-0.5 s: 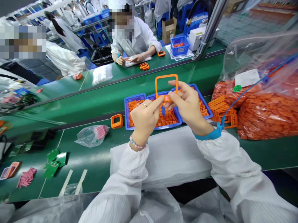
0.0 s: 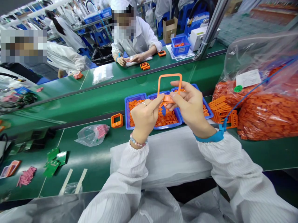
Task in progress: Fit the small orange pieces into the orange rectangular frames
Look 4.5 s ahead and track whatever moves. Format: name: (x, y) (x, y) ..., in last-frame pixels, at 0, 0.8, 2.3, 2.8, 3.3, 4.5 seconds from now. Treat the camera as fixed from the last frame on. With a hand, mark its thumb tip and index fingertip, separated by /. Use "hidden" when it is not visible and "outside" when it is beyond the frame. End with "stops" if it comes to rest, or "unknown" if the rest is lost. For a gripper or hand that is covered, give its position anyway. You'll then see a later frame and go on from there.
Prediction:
orange rectangular frame: (169, 89) (168, 89) (162, 97) (161, 97) (158, 97) hidden
left hand: (158, 101)/(163, 95) (165, 104)/(162, 94) (154, 106)/(149, 83) (151, 107)/(148, 85) (159, 105)/(151, 84) (168, 129)/(158, 98)
right hand: (168, 92)/(170, 85) (168, 92)/(168, 91) (169, 99)/(165, 104) (169, 100)/(164, 104) (163, 105)/(163, 104) (169, 110)/(167, 112)

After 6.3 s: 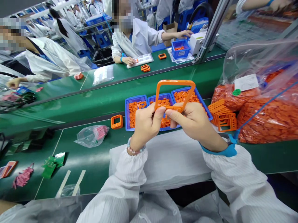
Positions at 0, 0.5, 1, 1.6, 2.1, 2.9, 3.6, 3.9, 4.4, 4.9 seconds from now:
orange rectangular frame: (175, 96) (162, 97) (114, 119) (113, 122) (116, 120) stops
orange rectangular frame: hidden hidden hidden hidden hidden (226, 119) (176, 124) (155, 98) (157, 97) (160, 99)
left hand: (166, 107)/(157, 120) (159, 105)/(150, 121) (182, 134)/(177, 134) (178, 130)/(177, 125) (173, 123)/(170, 124) (177, 125)/(174, 125) (168, 120)/(175, 119) (158, 105)/(156, 118) (161, 103)/(158, 117) (163, 100)/(160, 121)
right hand: (164, 111)/(172, 126) (165, 115)/(160, 108) (118, 125)/(120, 127) (118, 127)/(117, 125) unknown

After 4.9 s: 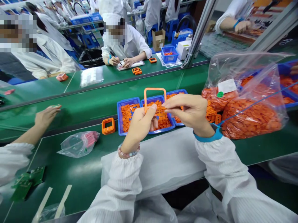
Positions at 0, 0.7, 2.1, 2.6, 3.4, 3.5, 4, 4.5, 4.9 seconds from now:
orange rectangular frame: (156, 102) (152, 101) (150, 103) (140, 94) (137, 94) (136, 95) (151, 101) (155, 99) (156, 96)
small orange button piece: (162, 107) (155, 109) (155, 111) (151, 102) (146, 100) (146, 100) hidden hidden hidden
small orange button piece: hidden hidden hidden hidden (152, 110) (154, 109) (156, 110) (156, 109) (158, 107)
left hand: (158, 103)/(155, 124) (155, 100)/(153, 122) (153, 103)/(150, 127) (145, 96)/(144, 122) (141, 94)/(141, 115) (140, 94)/(141, 115) (155, 101)/(151, 120) (159, 103)/(156, 118) (157, 102)/(155, 113)
right hand: (165, 108)/(163, 110) (162, 112)/(155, 113) (154, 117)/(155, 113) (164, 99)/(162, 100) (154, 112)/(152, 110) (154, 111)/(153, 108) (157, 110)/(158, 110) (156, 107)/(161, 92) (156, 103)/(155, 104)

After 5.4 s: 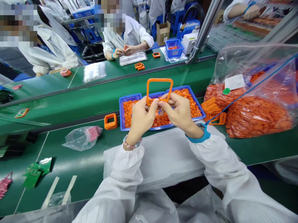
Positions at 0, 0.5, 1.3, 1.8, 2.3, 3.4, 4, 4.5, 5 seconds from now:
orange rectangular frame: (159, 92) (167, 86) (161, 90) (161, 92) (160, 91) (172, 81) (167, 88) (162, 94) (165, 94)
small orange button piece: hidden hidden hidden hidden (133, 102) (160, 102) (157, 98) (158, 102) (159, 106)
left hand: (162, 98)/(155, 109) (140, 111)/(137, 116) (141, 120)/(143, 119) (140, 111)/(142, 115) (138, 104)/(134, 107) (163, 103)/(161, 104) (158, 95)/(154, 100) (161, 98)/(155, 98) (161, 98)/(159, 105)
right hand: (157, 102)/(161, 104) (164, 96)/(167, 97) (160, 101)/(163, 102) (159, 102)/(163, 102) (160, 101)/(163, 102) (170, 91)/(173, 93) (164, 98)/(164, 99) (162, 104)/(162, 106) (172, 93)/(168, 106)

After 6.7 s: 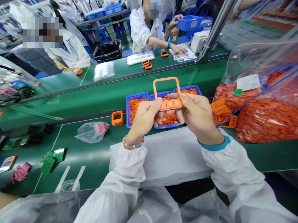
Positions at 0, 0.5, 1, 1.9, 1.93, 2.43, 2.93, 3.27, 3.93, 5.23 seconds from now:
orange rectangular frame: (168, 94) (170, 92) (168, 92) (129, 120) (128, 120) (116, 119) (117, 116) stops
orange rectangular frame: hidden hidden hidden hidden hidden hidden hidden (228, 119) (228, 118) (161, 92)
left hand: (165, 94)/(160, 119) (158, 92)/(159, 118) (162, 94)/(159, 117) (185, 117)/(172, 128) (184, 117)/(173, 129) (179, 115)/(170, 127) (170, 108)/(156, 122) (173, 108)/(157, 122) (171, 108)/(158, 120) (165, 99)/(163, 101)
right hand: (181, 91)/(167, 99) (184, 93)/(169, 96) (176, 96)/(170, 93) unknown

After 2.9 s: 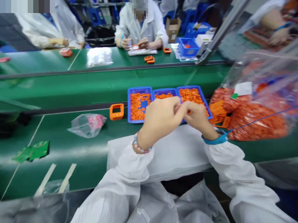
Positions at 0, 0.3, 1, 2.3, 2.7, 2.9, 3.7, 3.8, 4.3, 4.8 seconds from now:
orange rectangular frame: hidden (225, 119) (225, 119) (177, 86) (177, 89) (177, 89) (175, 89) (175, 89) (177, 91) (180, 91)
small orange button piece: hidden hidden hidden hidden hidden hidden (183, 96) (181, 98) stops
left hand: (191, 103)/(174, 117) (194, 104)/(175, 117) (190, 104)/(175, 115) (181, 94)/(178, 96) (183, 94)/(177, 96) (182, 95)/(178, 96) (176, 92)/(174, 97) (177, 92)/(174, 98) (179, 94)/(177, 100) (180, 94)/(179, 98)
right hand: (187, 107)/(183, 107) (220, 121)/(226, 113) (226, 123)/(226, 116) (182, 97)/(178, 95) (184, 99)/(179, 99) (186, 100)/(179, 99) (186, 94)/(183, 99) (183, 98)/(181, 102) (181, 98)/(177, 102) (181, 96)/(179, 100)

